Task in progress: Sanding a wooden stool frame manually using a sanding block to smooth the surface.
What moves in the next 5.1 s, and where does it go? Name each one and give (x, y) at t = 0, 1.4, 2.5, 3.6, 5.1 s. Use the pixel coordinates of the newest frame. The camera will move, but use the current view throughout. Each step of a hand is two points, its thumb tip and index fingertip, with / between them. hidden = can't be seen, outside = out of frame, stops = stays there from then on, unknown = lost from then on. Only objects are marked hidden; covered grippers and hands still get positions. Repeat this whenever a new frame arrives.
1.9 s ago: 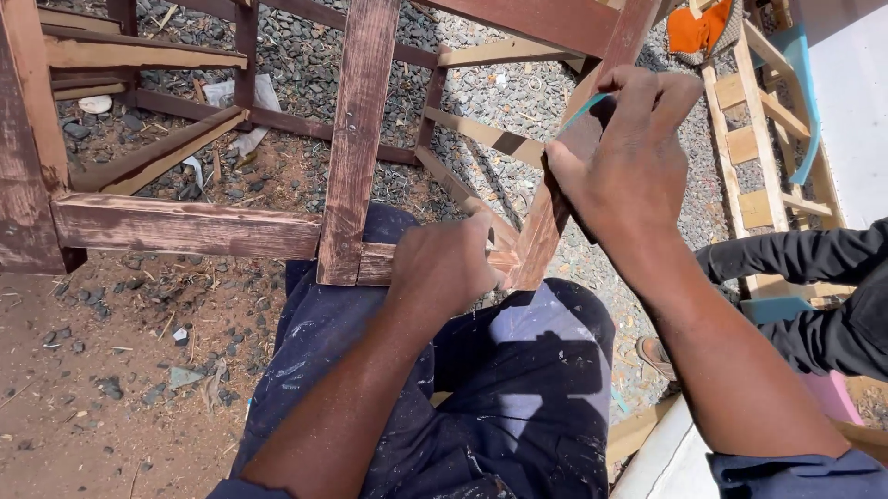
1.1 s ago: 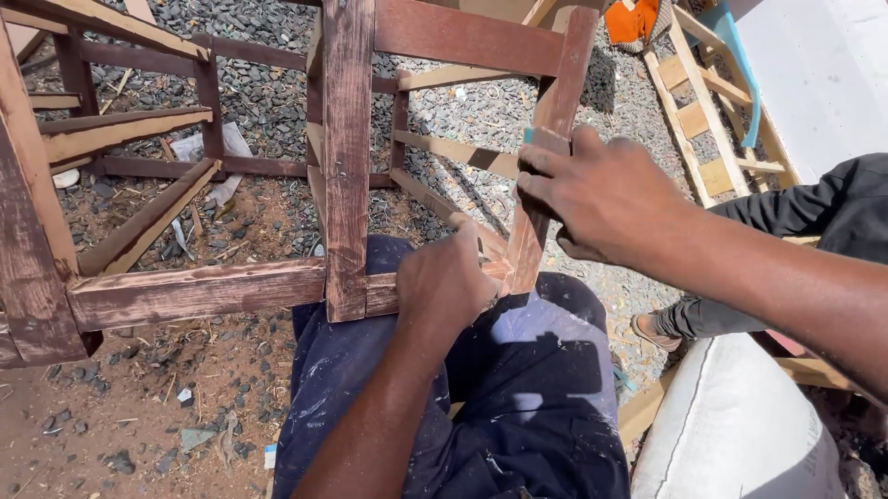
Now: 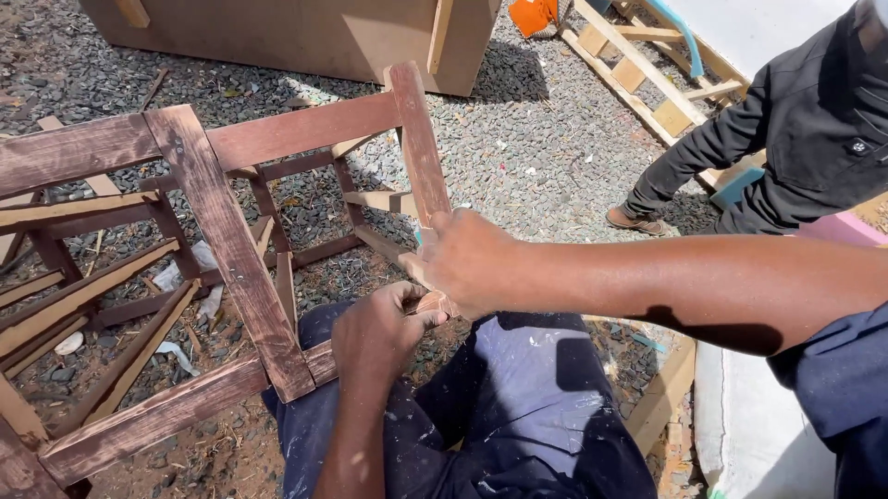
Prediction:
brown sanding pad with teal backing: (429, 243) (421, 238) (442, 195) (459, 305) (457, 302)
reddish-brown wooden stool frame: (222, 263) (205, 265) (184, 272) stops
left hand: (439, 320)/(421, 299) (447, 305)/(411, 314) (442, 311)/(421, 312) (412, 282)/(425, 267) (420, 313)/(427, 309)
right hand: (456, 270)/(459, 268) (446, 263)/(451, 264) (464, 243)/(434, 155) (448, 282)/(459, 245) (423, 286)/(468, 239)

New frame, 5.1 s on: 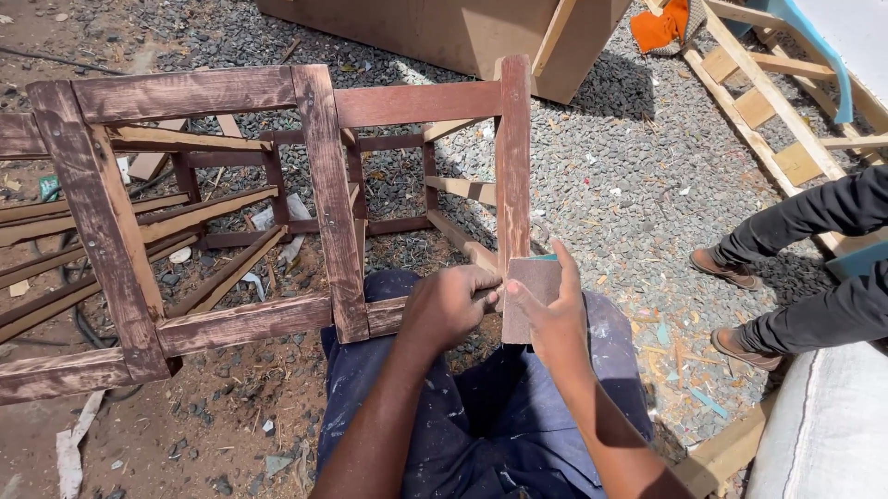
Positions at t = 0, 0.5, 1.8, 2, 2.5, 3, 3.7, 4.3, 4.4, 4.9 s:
brown sanding pad with teal backing: (530, 295) (526, 216) (537, 205) (536, 236) (549, 319) (551, 316) (545, 321) (537, 326) (533, 336) (542, 327)
reddish-brown wooden stool frame: (298, 215) (291, 215) (294, 206) (295, 206) (303, 210) (306, 208) (312, 207) (320, 208) stops
left hand: (494, 298)/(499, 296) (496, 304)/(494, 291) (484, 297)/(488, 299) (489, 294)/(491, 294) (519, 265)/(497, 256) (522, 270)/(513, 238) (518, 232)/(515, 247) (515, 228)/(511, 243) (514, 228)/(510, 244) (517, 244)/(510, 237)
right hand: (503, 272)/(552, 238) (495, 198)/(547, 159) (510, 188)/(560, 154) (505, 214)/(557, 184) (541, 291)/(561, 270) (551, 288)/(566, 264) (526, 297)/(563, 275) (526, 296)/(548, 288) (516, 311)/(537, 299) (528, 303)/(548, 291)

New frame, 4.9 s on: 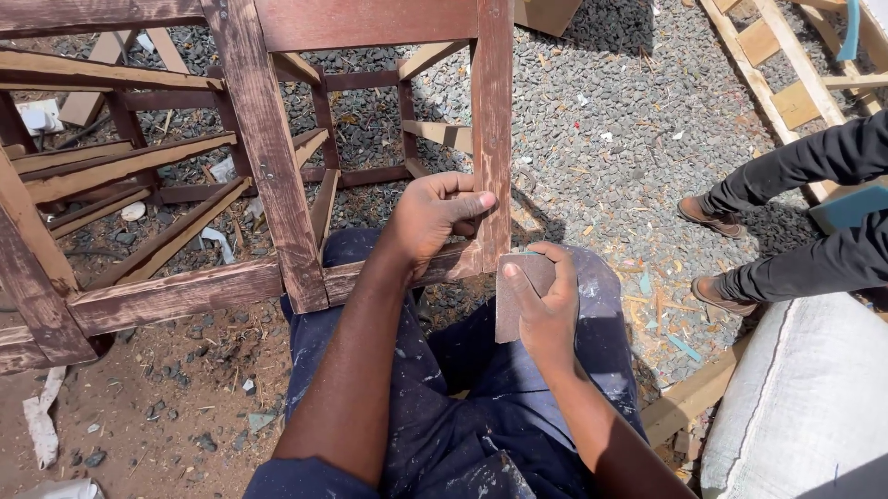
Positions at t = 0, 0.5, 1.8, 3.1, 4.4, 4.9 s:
brown sanding pad with teal backing: (520, 294) (514, 291) (511, 252) (529, 305) (480, 311) (464, 317)
reddish-brown wooden stool frame: (257, 155) (256, 159) (255, 164) (245, 179) (254, 192) (256, 192)
left hand: (494, 200)/(487, 193) (479, 176)/(486, 187) (477, 179)/(473, 201) (461, 288)/(424, 257) (430, 294)/(413, 258) (427, 288)/(413, 255)
right hand: (505, 268)/(529, 254) (498, 270)/(525, 247) (493, 220)/(520, 203) (524, 277)/(549, 261) (467, 284)/(496, 279) (449, 290)/(476, 284)

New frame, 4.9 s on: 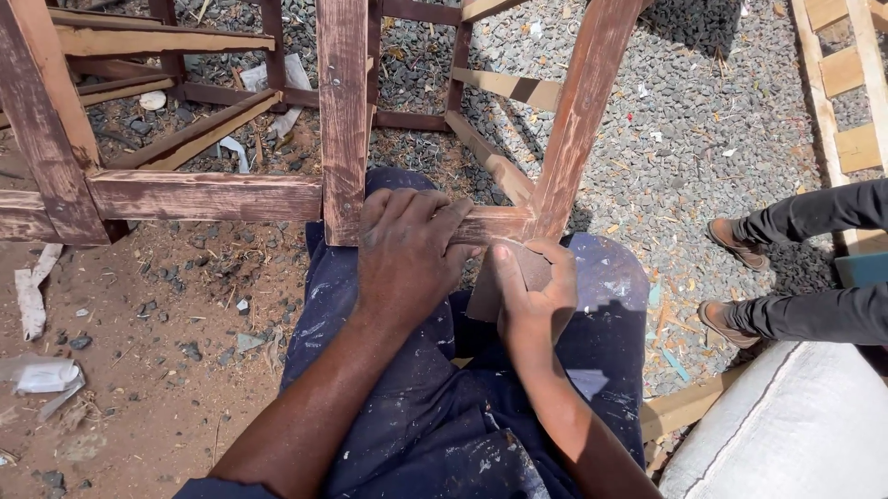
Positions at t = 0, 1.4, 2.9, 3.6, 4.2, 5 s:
brown sanding pad with teal backing: (505, 281) (524, 277) (497, 283) (517, 280) (503, 283) (523, 299)
reddish-brown wooden stool frame: (316, 100) (326, 92) (328, 85) stops
left hand: (473, 243)/(466, 205) (478, 241)/(472, 200) (506, 218)/(481, 204) (499, 214)/(478, 203) (503, 223)/(478, 209) (512, 228)/(472, 213)
right hand: (496, 250)/(525, 250) (516, 242)/(544, 244) (516, 239)/(523, 265) (540, 231)/(540, 257) (536, 237)/(535, 268) (536, 259)/(542, 271)

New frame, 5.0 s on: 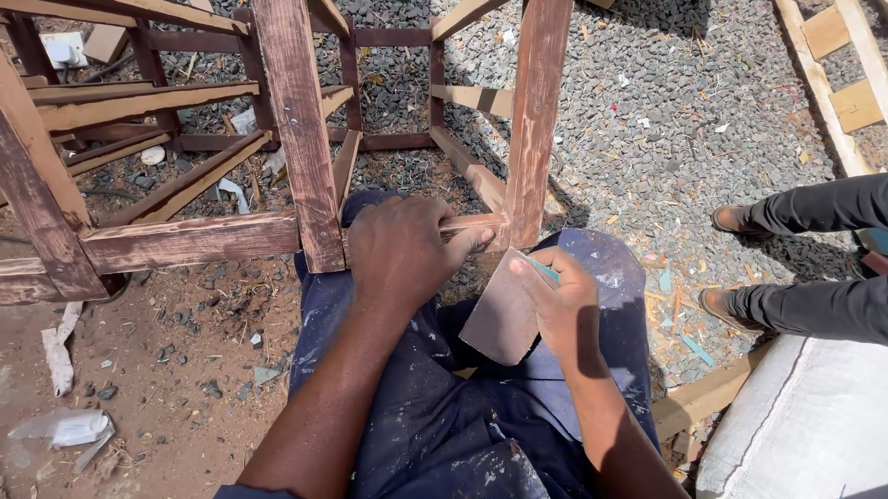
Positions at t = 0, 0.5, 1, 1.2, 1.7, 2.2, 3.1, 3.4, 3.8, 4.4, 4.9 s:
brown sanding pad with teal backing: (506, 308) (528, 266) (528, 258) (554, 163) (580, 255) (564, 86) (523, 248) (511, 298) (508, 340) (541, 329) (547, 295)
reddish-brown wooden stool frame: (284, 122) (286, 130) (284, 132) (290, 129) (286, 112) (290, 101) (299, 108) (297, 124) (280, 113) (264, 120) (265, 122)
left hand: (482, 240)/(445, 230) (530, 234)/(486, 233) (493, 257)/(477, 236) (488, 257)/(474, 239) (525, 225)/(478, 225) (525, 176)/(533, 153) (531, 174)/(531, 149) (530, 190)/(530, 162) (511, 247)/(511, 224) (500, 243)/(487, 254) (508, 246)/(501, 244)
right hand: (514, 267)/(522, 277) (545, 246)/(555, 249) (539, 215)/(551, 219) (557, 105)/(577, 107) (596, 192)/(581, 195) (568, 95)/(565, 71) outside (502, 221)/(544, 203) (474, 293)/(477, 252) (571, 264)/(504, 272) (556, 255)/(564, 216)

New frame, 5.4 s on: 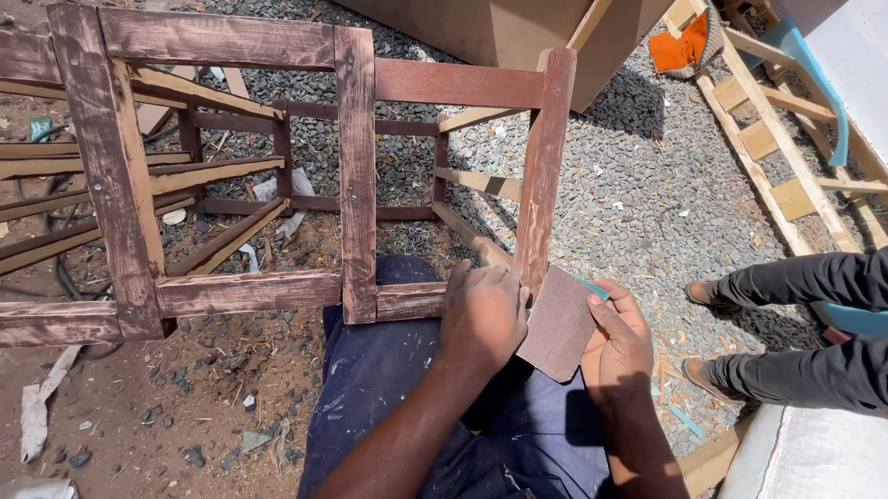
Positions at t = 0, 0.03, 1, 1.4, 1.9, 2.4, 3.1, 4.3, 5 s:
brown sanding pad with teal backing: (561, 323) (563, 321) (611, 254) (577, 262) (538, 253) (479, 238) (507, 233) (492, 207) (492, 235)
reddish-brown wooden stool frame: (319, 180) (317, 179) (337, 176) (334, 176) (317, 178) (315, 177) (310, 173) (318, 172) (322, 176)
left hand: (528, 294)/(515, 287) (528, 293)/(515, 283) (495, 296)/(483, 318) (521, 308)/(509, 306) (527, 275)/(493, 290) (483, 258)/(499, 283) (531, 255)/(533, 294) (500, 228)/(513, 231) (502, 250)/(513, 264)
right hand: (595, 296)/(598, 279) (598, 295)/(600, 279) (641, 270)/(652, 258) (617, 268)/(619, 267) (549, 281)/(569, 267) (541, 243)/(548, 221) (517, 263)/(527, 218) (539, 254)/(538, 216) (535, 257)/(539, 222)

